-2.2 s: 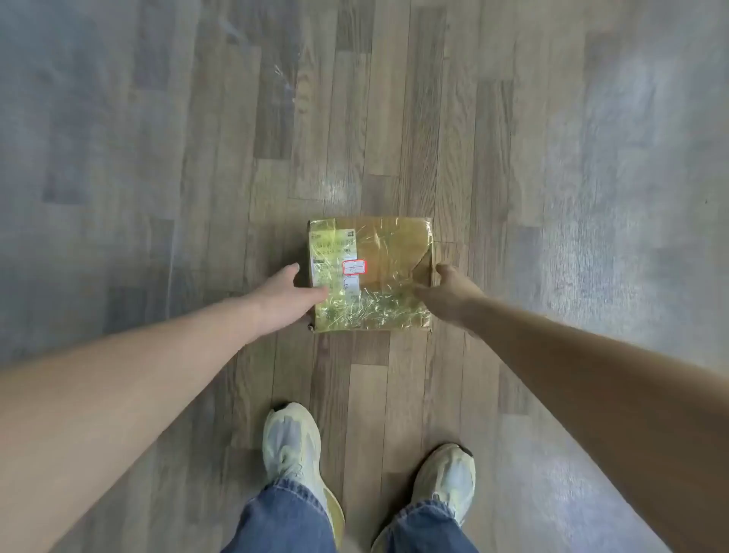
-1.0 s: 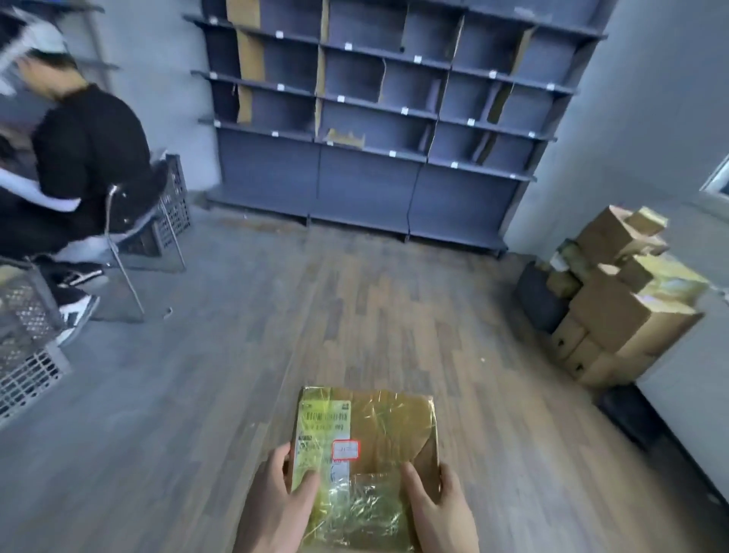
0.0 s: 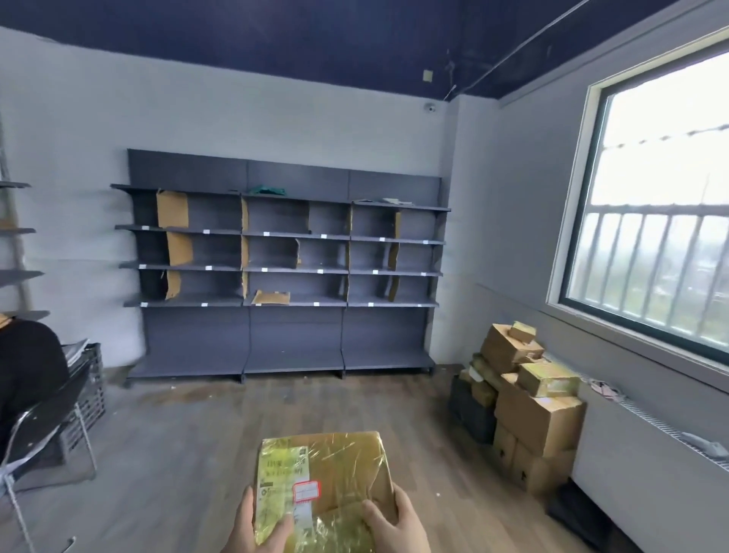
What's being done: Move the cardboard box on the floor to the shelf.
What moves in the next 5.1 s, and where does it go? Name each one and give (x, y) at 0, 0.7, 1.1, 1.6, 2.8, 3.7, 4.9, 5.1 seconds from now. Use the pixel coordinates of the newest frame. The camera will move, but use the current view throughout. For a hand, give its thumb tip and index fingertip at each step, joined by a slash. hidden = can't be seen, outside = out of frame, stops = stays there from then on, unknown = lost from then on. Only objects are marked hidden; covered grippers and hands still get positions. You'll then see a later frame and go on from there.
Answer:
yellow-taped cardboard box: (325, 493) (360, 368) (354, 331) (356, 308) (374, 280) (436, 279) (529, 315) (539, 326)
left hand: (301, 519)/(273, 486) (343, 358)/(319, 349) (342, 321)/(327, 314) (347, 297)/(335, 294) (367, 273)/(359, 271) (432, 272)/(428, 270) (524, 307)/(526, 308) (534, 318)/(537, 319)
right hand: (360, 503)/(375, 479) (377, 362)/(381, 359) (370, 325)/(375, 324) (368, 302)/(374, 304) (383, 277)/(387, 278) (446, 278)/(451, 280) (537, 317)/(542, 320) (548, 328)/(555, 333)

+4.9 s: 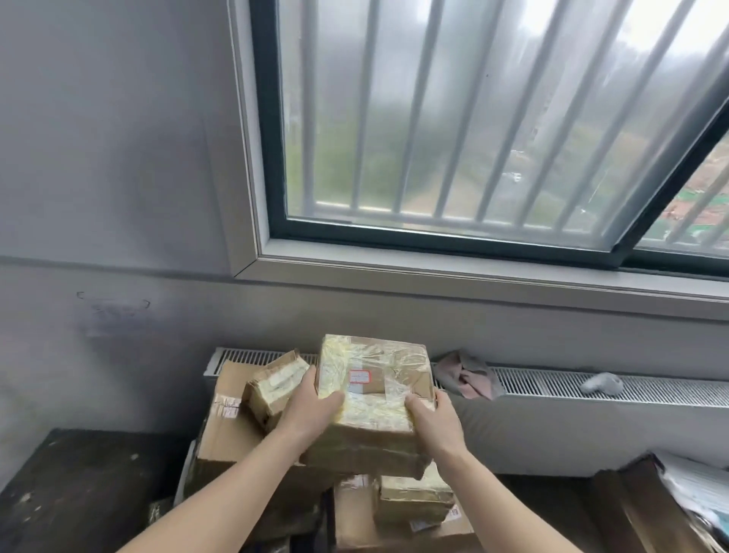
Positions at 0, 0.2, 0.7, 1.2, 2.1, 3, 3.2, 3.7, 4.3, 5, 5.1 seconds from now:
yellow-taped cardboard box: (372, 401) (403, 402) (410, 399) (406, 405) (406, 406) (335, 311) (242, 308) hidden hidden hidden hidden
left hand: (341, 388)/(315, 362) (377, 392)/(357, 370) (385, 397)/(361, 379) (381, 423)/(361, 412) (367, 410)/(339, 393) (311, 317)/(282, 320) (199, 323)/(171, 329) unknown
right hand: (410, 399)/(415, 389) (433, 396)/(440, 388) (434, 396)/(441, 387) (425, 410)/(438, 400) (449, 400)/(458, 407) (371, 308)/(373, 295) (285, 301)/(282, 284) outside unknown

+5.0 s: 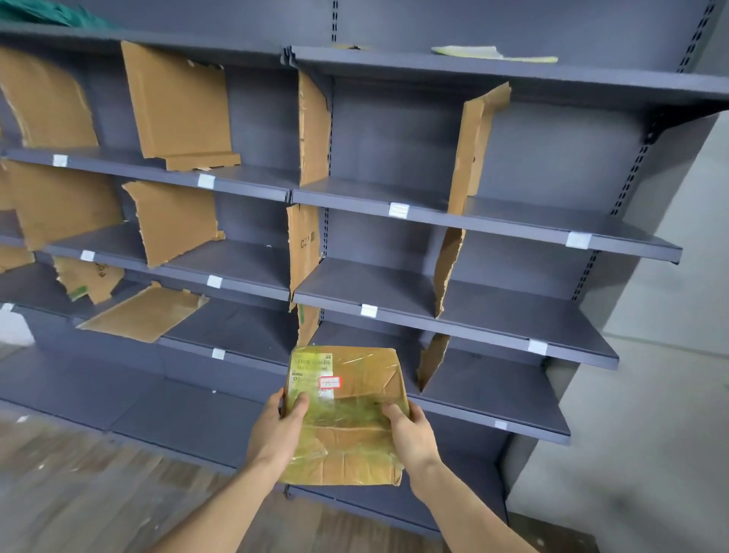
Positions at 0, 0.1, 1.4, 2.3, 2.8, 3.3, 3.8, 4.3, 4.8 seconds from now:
yellow-taped cardboard box: (344, 414) (331, 405) (62, 367) (117, 366) (151, 356) (157, 383) (172, 372) (178, 384) (177, 370)
left hand: (304, 392)/(291, 387) (291, 385)/(280, 384) (32, 367)/(34, 371) (96, 368)/(93, 378) (137, 357)/(138, 358) (149, 378)/(152, 379) (158, 368)/(161, 366) (161, 380)/(166, 377) (161, 373)/(167, 367)
right hand: (388, 405)/(393, 400) (373, 395)/(377, 391) (123, 359)/(134, 358) (160, 364)/(169, 368) (185, 362)/(195, 372) (189, 390)/(193, 398) (200, 383)/(210, 387) (209, 397)/(217, 399) (206, 382)/(216, 385)

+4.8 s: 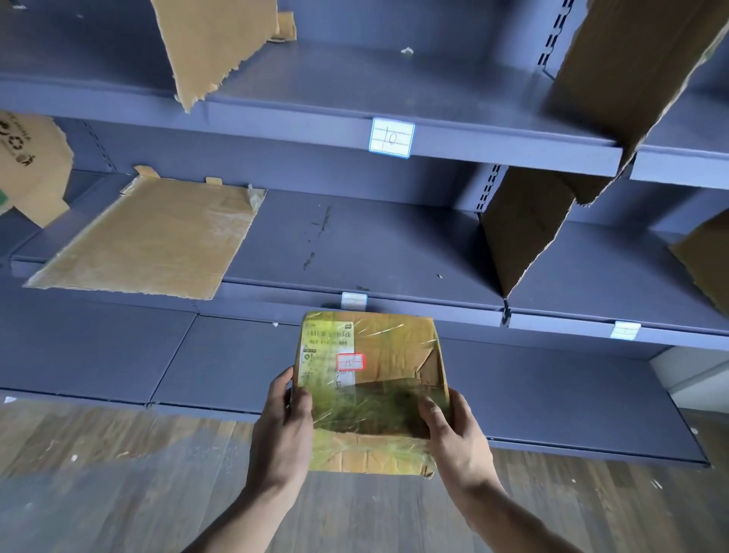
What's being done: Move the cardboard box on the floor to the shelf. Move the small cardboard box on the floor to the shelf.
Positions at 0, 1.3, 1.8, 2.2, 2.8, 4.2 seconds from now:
yellow-taped cardboard box: (369, 391) (403, 232) stops
left hand: (303, 387)/(299, 364) (366, 197)/(347, 188) (347, 237)/(331, 244) (459, 390)/(423, 417) unknown
right hand: (424, 394)/(424, 386) (448, 206)/(453, 214) (436, 260)/(441, 280) (557, 416)/(520, 452) unknown

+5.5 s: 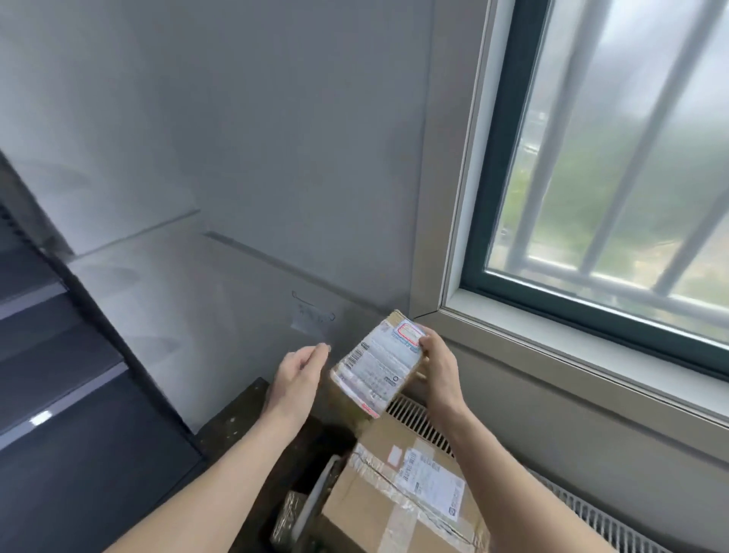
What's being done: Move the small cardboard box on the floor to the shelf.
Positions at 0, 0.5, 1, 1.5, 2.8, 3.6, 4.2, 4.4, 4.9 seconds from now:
small cardboard box with white label: (378, 367) (215, 410) (24, 488) outside hidden hidden hidden hidden outside
left hand: (329, 339)/(332, 343) (224, 387)/(239, 358) (73, 444)/(118, 362) outside unknown
right hand: (420, 341)/(399, 330) (267, 319)/(239, 319) (110, 355)/(133, 322) outside unknown

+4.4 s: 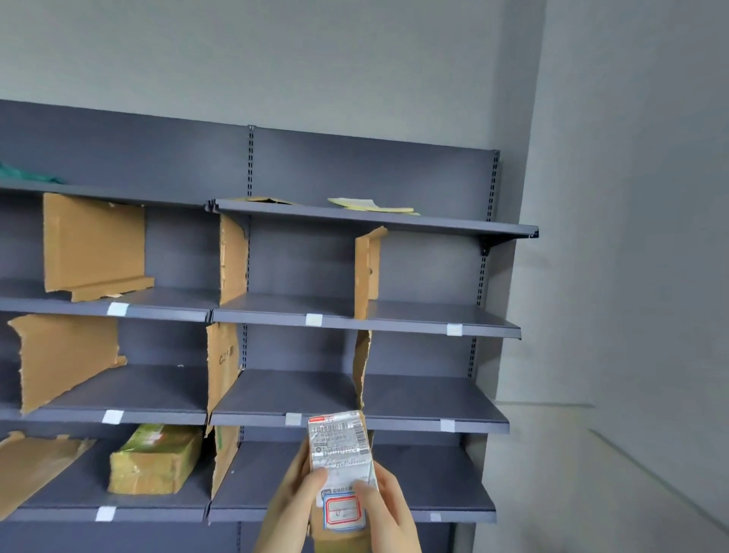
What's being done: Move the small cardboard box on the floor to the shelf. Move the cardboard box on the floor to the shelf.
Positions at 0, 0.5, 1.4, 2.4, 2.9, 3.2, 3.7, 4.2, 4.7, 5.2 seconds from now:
small cardboard box with white label: (341, 479) (338, 401) (298, 267) (311, 288) (311, 288) (309, 287) (309, 287) hidden hidden hidden
left hand: (333, 480)/(323, 443) (326, 396)/(326, 386) (285, 252)/(298, 259) (300, 273)/(313, 278) (295, 266)/(306, 279) (295, 275)/(291, 278) (335, 301)/(341, 307) (611, 524)/(609, 513) unknown
right hand: (348, 486)/(349, 470) (348, 392)/(346, 385) (315, 264)/(300, 266) (325, 272)/(316, 282) (329, 271)/(319, 285) (326, 275)/(324, 284) (349, 313)/(356, 308) outside unknown

